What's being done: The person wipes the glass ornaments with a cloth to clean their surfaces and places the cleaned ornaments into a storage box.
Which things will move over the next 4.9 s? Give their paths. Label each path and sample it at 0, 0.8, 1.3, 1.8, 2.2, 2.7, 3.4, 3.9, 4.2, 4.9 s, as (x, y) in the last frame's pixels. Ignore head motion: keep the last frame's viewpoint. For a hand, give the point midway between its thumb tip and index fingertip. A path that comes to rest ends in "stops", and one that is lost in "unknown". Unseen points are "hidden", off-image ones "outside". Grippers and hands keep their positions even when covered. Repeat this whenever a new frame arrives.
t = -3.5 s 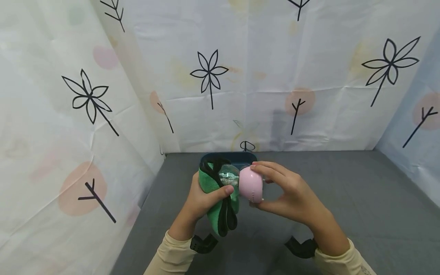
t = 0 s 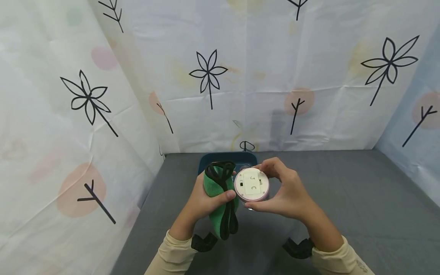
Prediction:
snow globe with pink base: (252, 188) (251, 188) (251, 188) (256, 183) (258, 181) (259, 179) (265, 177) (264, 179) (270, 174) (264, 186)
left hand: (233, 181) (234, 183) (234, 183) (234, 181) (234, 182) (234, 183) (234, 183) (235, 183) (234, 184) (241, 184)
right hand: (252, 190) (252, 192) (253, 191) (258, 186) (261, 183) (265, 180) (272, 178) (270, 181) (282, 164) (271, 166)

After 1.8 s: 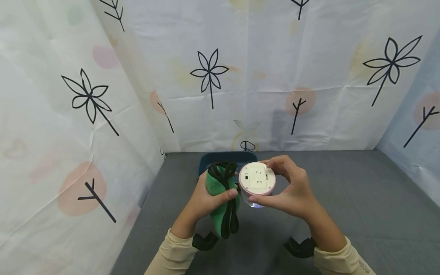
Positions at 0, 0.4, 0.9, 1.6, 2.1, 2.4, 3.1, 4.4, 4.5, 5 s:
snow globe with pink base: (256, 183) (259, 181) (260, 179) (266, 177) (265, 179) (271, 174) (265, 186) (258, 173) (263, 172) (263, 172)
left hand: (234, 181) (234, 182) (235, 182) (235, 183) (235, 183) (235, 184) (242, 184) (229, 173) stops
right hand: (259, 186) (262, 183) (266, 180) (273, 178) (271, 181) (283, 165) (272, 166) (264, 169) (268, 165) (265, 165)

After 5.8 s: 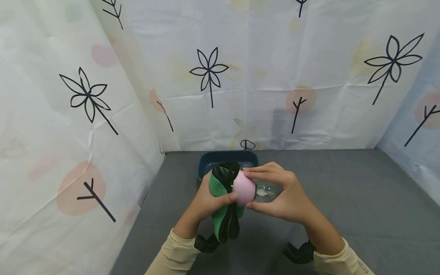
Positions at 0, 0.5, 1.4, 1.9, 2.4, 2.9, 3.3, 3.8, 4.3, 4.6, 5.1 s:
snow globe with pink base: (255, 189) (254, 192) (251, 191) (246, 184) (245, 184) (243, 182) (242, 179) (239, 176) (240, 182) stops
green cloth with black trim: (225, 200) (226, 202) (224, 200) (220, 196) stops
left hand: (238, 184) (239, 186) (239, 183) (232, 179) (235, 180) (234, 178) (231, 173) stops
right hand: (246, 191) (244, 194) (248, 199) (257, 191) (252, 189) (255, 176) (251, 177) (250, 184) (247, 188) (248, 186) (249, 180)

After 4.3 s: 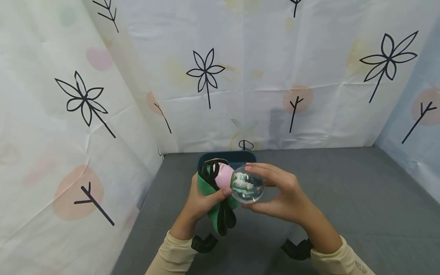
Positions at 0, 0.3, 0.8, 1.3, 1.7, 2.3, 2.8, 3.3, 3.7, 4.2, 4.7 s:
snow globe with pink base: (238, 183) (240, 181) (239, 182) (235, 178) (236, 182) (237, 180) (253, 164) (256, 153) (246, 150) (238, 150) (232, 154)
green cloth with black trim: (217, 196) (217, 197) (217, 196) (214, 192) (215, 193) (218, 192) (221, 190) (228, 197) (221, 200) (225, 203) (226, 207)
left hand: (228, 177) (228, 176) (228, 175) (222, 174) (225, 175) (228, 173) (230, 174) (239, 184) (233, 188) (236, 197) (238, 211)
right hand: (244, 189) (246, 187) (246, 181) (244, 186) (242, 191) (241, 182) (263, 161) (266, 150) (251, 146) (239, 146) (230, 150)

